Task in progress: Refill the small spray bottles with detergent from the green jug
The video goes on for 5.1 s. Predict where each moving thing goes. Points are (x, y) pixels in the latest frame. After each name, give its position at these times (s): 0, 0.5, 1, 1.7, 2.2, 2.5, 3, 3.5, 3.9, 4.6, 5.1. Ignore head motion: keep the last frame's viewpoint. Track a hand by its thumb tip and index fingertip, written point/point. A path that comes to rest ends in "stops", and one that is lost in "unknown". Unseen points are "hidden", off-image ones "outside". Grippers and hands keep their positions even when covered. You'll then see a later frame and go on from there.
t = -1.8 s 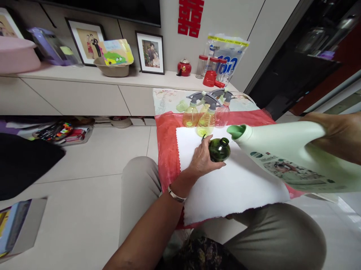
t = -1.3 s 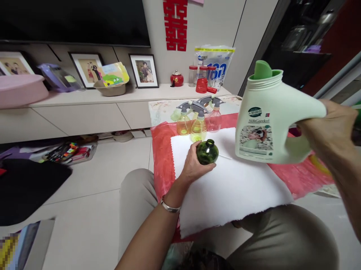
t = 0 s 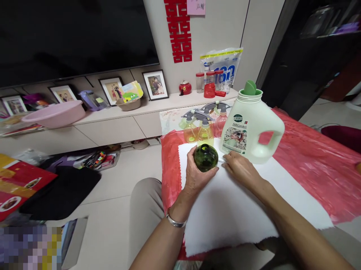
dark green round bottle: (206, 157) (207, 158) (222, 170) (221, 171) (222, 171) (222, 171) (222, 173) (223, 175) (225, 175) (223, 171) (223, 170)
dark pump head with tube: hidden (232, 150) (279, 134) (242, 157) (229, 157) (230, 154) (229, 156) (228, 155) stops
left hand: (216, 167)/(196, 146) (218, 169)/(198, 147) (231, 190)/(217, 156) (231, 192)/(218, 155) (231, 191)/(218, 155) (232, 192)/(218, 154) (223, 195)/(223, 159) (232, 167)/(226, 157) (230, 164)/(224, 157) (233, 178)/(215, 146) (233, 181)/(217, 149)
right hand: (225, 163)/(226, 164) (239, 159)/(244, 164) (247, 151)/(249, 146) (225, 164)/(223, 152) (222, 168)/(221, 142) (224, 162)/(218, 154) (229, 163)/(221, 155) (227, 168)/(222, 143) (229, 168)/(223, 144) (229, 165)/(223, 151) (227, 166)/(224, 144)

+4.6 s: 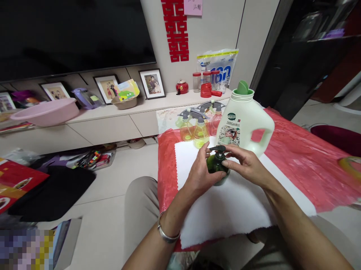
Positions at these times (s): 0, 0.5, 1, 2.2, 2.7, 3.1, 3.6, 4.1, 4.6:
dark green round bottle: (217, 167) (218, 167) (218, 166) (218, 167) (214, 165) (208, 155) (225, 156) (225, 157) (256, 171)
dark pump head with tube: (219, 152) (219, 152) (220, 152) (222, 150) (214, 144) (207, 136) (242, 133) (250, 135) (298, 151)
left hand: (226, 173)/(210, 143) (227, 176)/(211, 147) (227, 178)/(211, 146) (228, 181)/(211, 148) (226, 176)/(209, 154) unknown
right hand: (222, 161)/(217, 148) (220, 162)/(218, 141) (220, 163)/(217, 142) (217, 164)/(217, 142) (223, 167)/(214, 146) (221, 165)/(217, 142) (222, 163)/(224, 138) (240, 161)/(237, 141) (279, 162)/(283, 148)

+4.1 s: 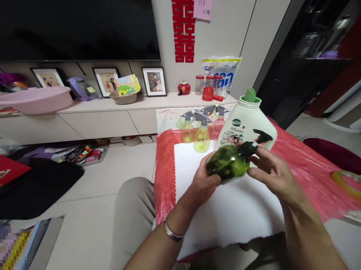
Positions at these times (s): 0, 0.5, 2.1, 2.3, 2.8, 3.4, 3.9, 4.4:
dark green round bottle: (227, 163) (259, 180) (279, 127) stops
dark pump head with tube: (255, 143) (303, 163) (289, 110) hidden hidden hidden hidden hidden
yellow translucent spray bottle: (201, 140) (201, 140) (201, 140) (201, 140) (201, 140) (210, 153) (217, 163) (221, 167)
grey trigger spray head: (201, 120) (201, 120) (201, 120) (201, 120) (201, 118) (211, 124) (220, 141) (220, 141)
left hand: (221, 179)/(218, 151) (230, 187)/(227, 162) (217, 167)/(217, 160) (218, 168)/(218, 161) (216, 168)/(217, 161) (218, 169)/(196, 150) (224, 174)/(208, 153) (228, 181)/(214, 158)
right hand: (244, 169)/(241, 147) (284, 172)/(287, 158) unknown

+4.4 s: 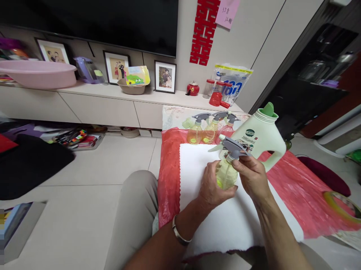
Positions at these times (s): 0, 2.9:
yellow translucent spray bottle: (226, 173) (232, 180)
grey trigger spray head: (234, 149) (183, 167)
left hand: (234, 188)/(223, 164) (241, 193)/(227, 167)
right hand: (232, 161)/(233, 155) (203, 151)/(196, 144)

